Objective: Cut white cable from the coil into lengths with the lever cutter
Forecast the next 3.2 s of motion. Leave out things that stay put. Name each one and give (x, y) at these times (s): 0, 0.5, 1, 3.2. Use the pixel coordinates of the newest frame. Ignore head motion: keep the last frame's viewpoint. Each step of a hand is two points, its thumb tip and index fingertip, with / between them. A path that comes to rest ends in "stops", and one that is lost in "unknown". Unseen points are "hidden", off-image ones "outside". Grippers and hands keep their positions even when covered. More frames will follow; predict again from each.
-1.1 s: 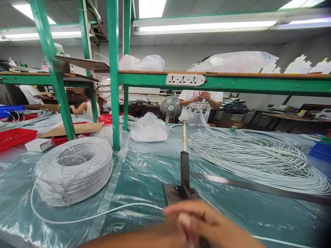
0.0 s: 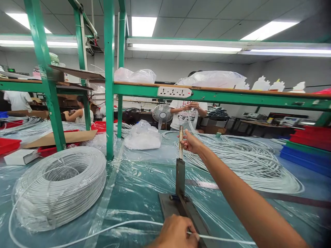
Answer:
lever cutter handle: (181, 142) (240, 173) outside (178, 143)
white cable strand: (160, 224) (186, 229) (190, 230) outside
left hand: (194, 236)/(196, 238) (199, 229)/(190, 238) (195, 228)/(187, 234) (190, 226)/outside
right hand: (184, 129)/(177, 136) (231, 158)/(228, 169) outside/(252, 244) (173, 141)/(177, 137)

